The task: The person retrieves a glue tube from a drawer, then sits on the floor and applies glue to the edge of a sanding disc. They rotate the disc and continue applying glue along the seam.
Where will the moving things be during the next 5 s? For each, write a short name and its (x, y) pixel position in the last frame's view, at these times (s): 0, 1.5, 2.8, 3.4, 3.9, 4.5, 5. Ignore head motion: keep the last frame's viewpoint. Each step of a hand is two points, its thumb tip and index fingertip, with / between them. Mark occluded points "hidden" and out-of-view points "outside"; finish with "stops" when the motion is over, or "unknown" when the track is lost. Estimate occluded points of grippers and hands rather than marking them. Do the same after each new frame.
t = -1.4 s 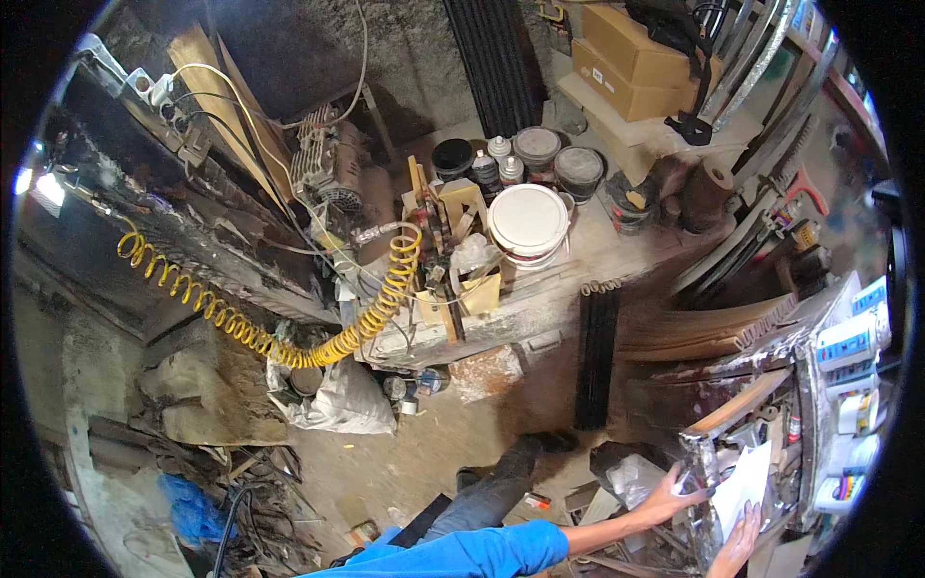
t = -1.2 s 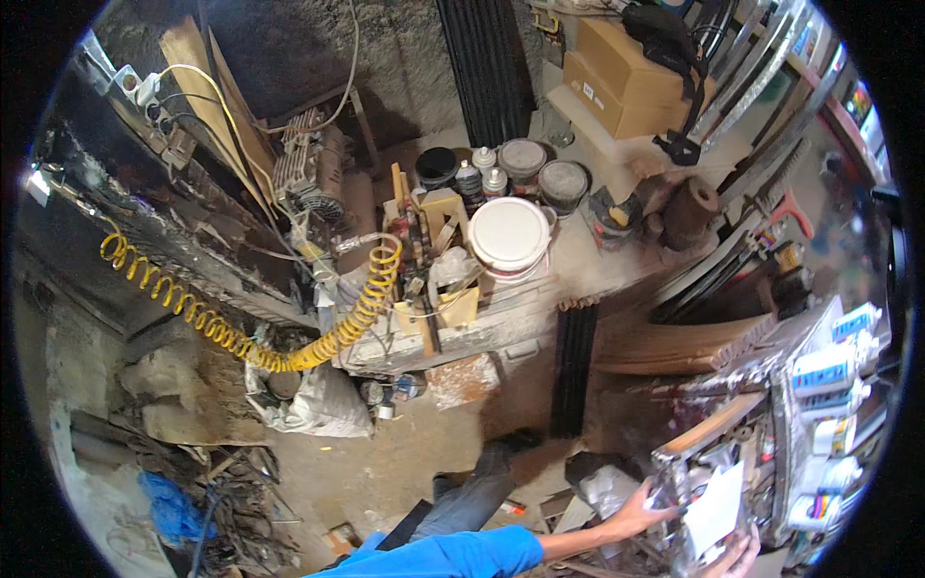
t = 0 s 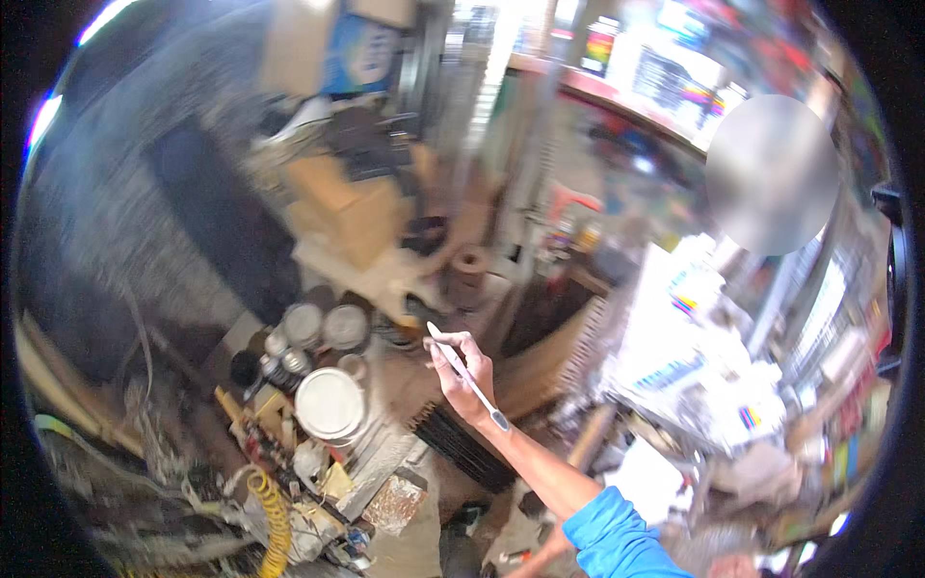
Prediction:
white paper sheets: (645, 480) (624, 482) (666, 469) (644, 447) (659, 450) (664, 441) (664, 441)
slim white tool with grey tip: (468, 377) (546, 510) (549, 519) (556, 520) hidden hidden (507, 509)
left hand: (583, 508)/(572, 494) (570, 507)/(564, 504) (574, 518)/(564, 515) (579, 517)/(573, 518) (574, 523)/(569, 524) (577, 525)/(571, 522) (534, 513)/(526, 494)
right hand: (436, 348)/(438, 339) (616, 518)/(627, 493) (681, 491)/(675, 476) (658, 471)/(659, 436) (671, 483)/(673, 458) (674, 479)/(677, 469) (676, 562)/(681, 563)

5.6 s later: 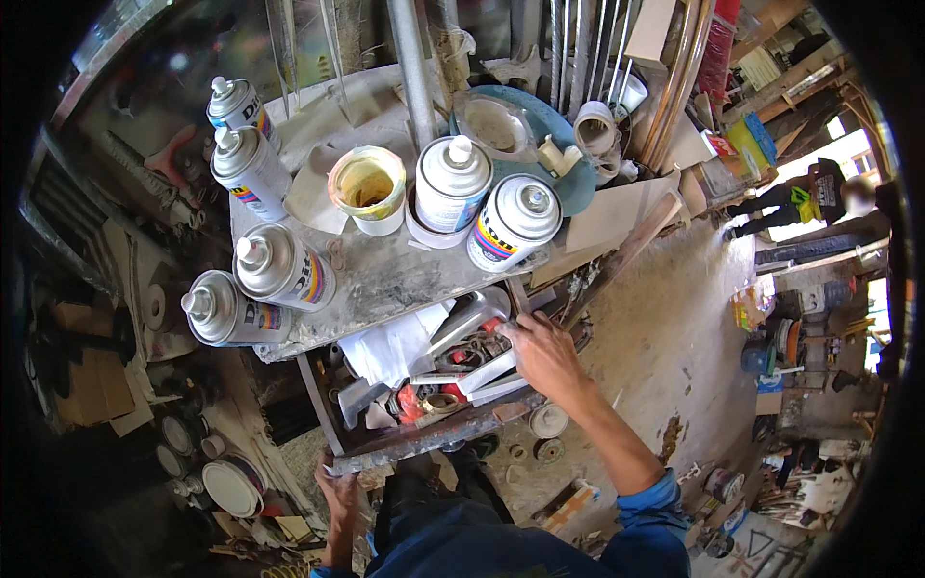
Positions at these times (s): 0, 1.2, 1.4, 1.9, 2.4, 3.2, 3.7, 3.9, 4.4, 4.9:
right hand: (521, 344)/(508, 328) (510, 371)/(500, 362) (500, 345)/(499, 338) (494, 342)/(488, 333) (510, 350)/(495, 339) (515, 340)/(506, 324) (510, 334)/(500, 319) (505, 335)/(502, 327) (586, 349)/(591, 344) (518, 414)/(519, 404)

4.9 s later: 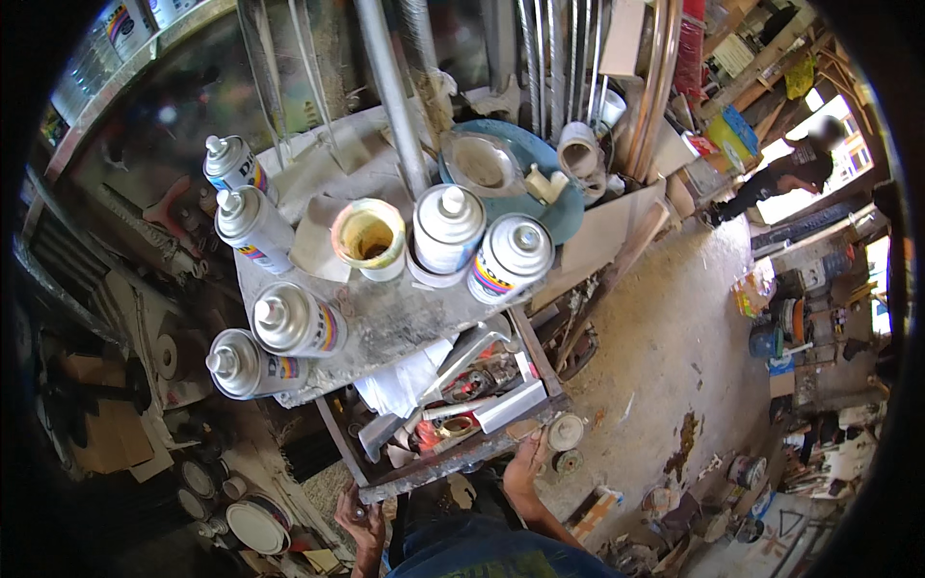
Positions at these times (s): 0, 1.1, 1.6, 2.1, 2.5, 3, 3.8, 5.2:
paint-stained wooden drawer: (441, 407) (406, 349) stops
slim white tool with grey tip: (360, 510) (327, 438) (476, 534) outside outside outside outside hidden
left hand: (378, 496)/(357, 479) (349, 417)/(321, 426) (479, 533)/(478, 530) outside/(541, 577) outside outside/(545, 577) outside/(441, 574) (314, 574)/(307, 570)
right hand: (532, 432)/(532, 422) (518, 378)/(507, 376) (527, 515)/(518, 519) (552, 575)/(537, 566) (568, 573)/outside (558, 568)/(548, 561) (465, 304)/(466, 279) (297, 540)/(290, 541)

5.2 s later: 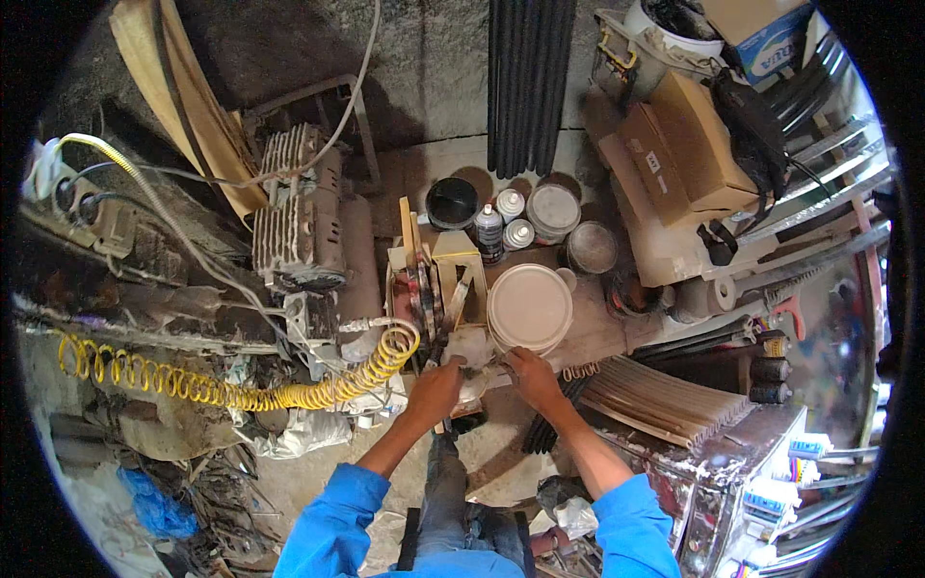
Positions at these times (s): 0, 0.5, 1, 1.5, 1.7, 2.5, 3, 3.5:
crumpled clear plastic bag: (468, 348) (468, 348) (468, 348) (443, 347) (417, 330) (364, 287) (326, 331) (298, 389)
smartphone in worn case: (488, 379) (484, 382) (479, 385) (486, 378) (444, 364) (401, 359) (377, 356) (366, 428)
left hand: (458, 376)/(457, 362) (456, 343)/(444, 327) (475, 399)/(473, 377) (430, 359)/(427, 332) (389, 331)/(399, 296) (366, 347)/(372, 324) (320, 402)/(330, 383) (298, 457)/(306, 447)
right hand: (512, 370)/(506, 355) (471, 327)/(467, 313) (501, 389)/(499, 369) (510, 389)/(510, 372) (459, 376)/(467, 352) (408, 339)/(415, 320) (472, 417)/(473, 404) (458, 353)/(460, 348)

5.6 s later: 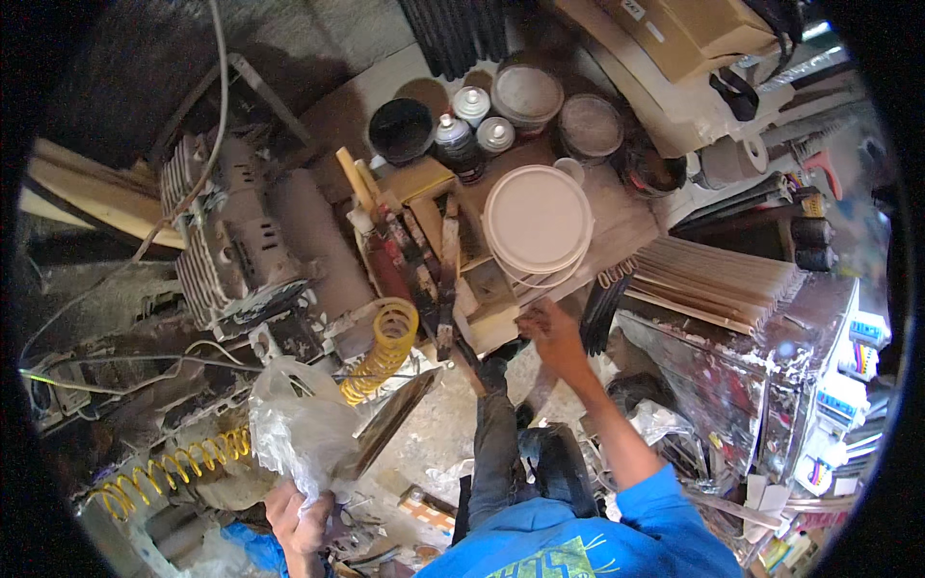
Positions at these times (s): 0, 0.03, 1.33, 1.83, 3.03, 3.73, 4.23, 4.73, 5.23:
slim white tool with grey tip: hidden hidden hidden hidden hidden hidden (388, 436) (408, 355) (367, 456)
crumpled clear plastic bag: (301, 426) (303, 421) (315, 440) (328, 434) (307, 462) (344, 429) (397, 331) (429, 288) (377, 373)
smartphone in worn case: (390, 422) (392, 417) (399, 433) (413, 437) (381, 456) (437, 427) (468, 355) (484, 315) (451, 390)
small flat metal blade: hidden hidden hidden hidden hidden (554, 347) (576, 396) (579, 384) (549, 225)
left hand: (332, 496)/(324, 496) (331, 491)/(325, 494) (344, 509)/(336, 500) (348, 498)/(345, 497) (336, 524)/(332, 513) (353, 500)/(364, 500) (396, 411)/(400, 404) (422, 343)/(424, 333) (387, 438)/(376, 431)
right hand: (514, 321)/(516, 310) (517, 324)/(518, 313) (534, 328)/(535, 318) (474, 302)/(470, 294) (468, 280)/(470, 278) (550, 348)/(565, 322) (594, 395)/(587, 381) (601, 378)/(596, 360) (569, 230)/(582, 210)

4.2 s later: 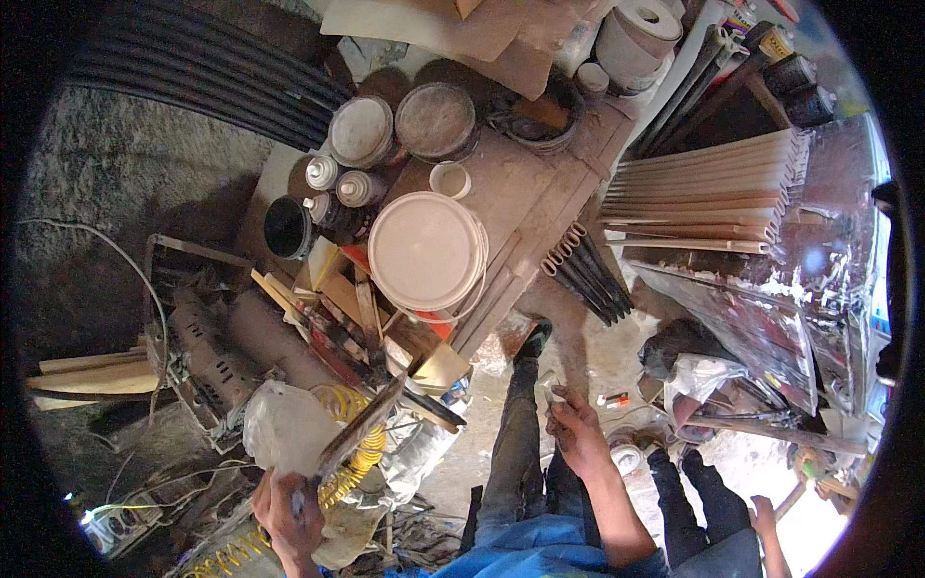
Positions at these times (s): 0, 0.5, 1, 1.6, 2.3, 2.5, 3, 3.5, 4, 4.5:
slim white tool with grey tip: (298, 503) (289, 447) (301, 516) hidden hidden hidden hidden hidden hidden hidden
crumpled clear plastic bag: (286, 428) (288, 393) (284, 459) (313, 516) hidden hidden hidden hidden (354, 349) (407, 335)
smartphone in worn case: (361, 426) (352, 393) (346, 461) (409, 506) hidden hidden hidden hidden (443, 456) (419, 369)
small flat metal blade: (555, 405) (556, 391) (455, 241) (434, 233) stops
left hand: (307, 483)/(296, 481) (301, 433)/(295, 427) (312, 502)/(299, 499) (353, 547)/(337, 534) (550, 562)/(560, 540) (567, 558)/(581, 535) (600, 543)/(617, 521) (644, 517)/(662, 494) (335, 355)/(329, 334) (398, 325)/(400, 326)
right hand: (558, 408)/(554, 390) (561, 387)/(558, 364) (455, 248)/(464, 216) (488, 448)/(455, 421) (551, 426)/(481, 416) (564, 427)/(495, 418) (608, 420)/(543, 411) (643, 418)/(582, 412) (459, 414)/(417, 419) (417, 339)/(406, 348)

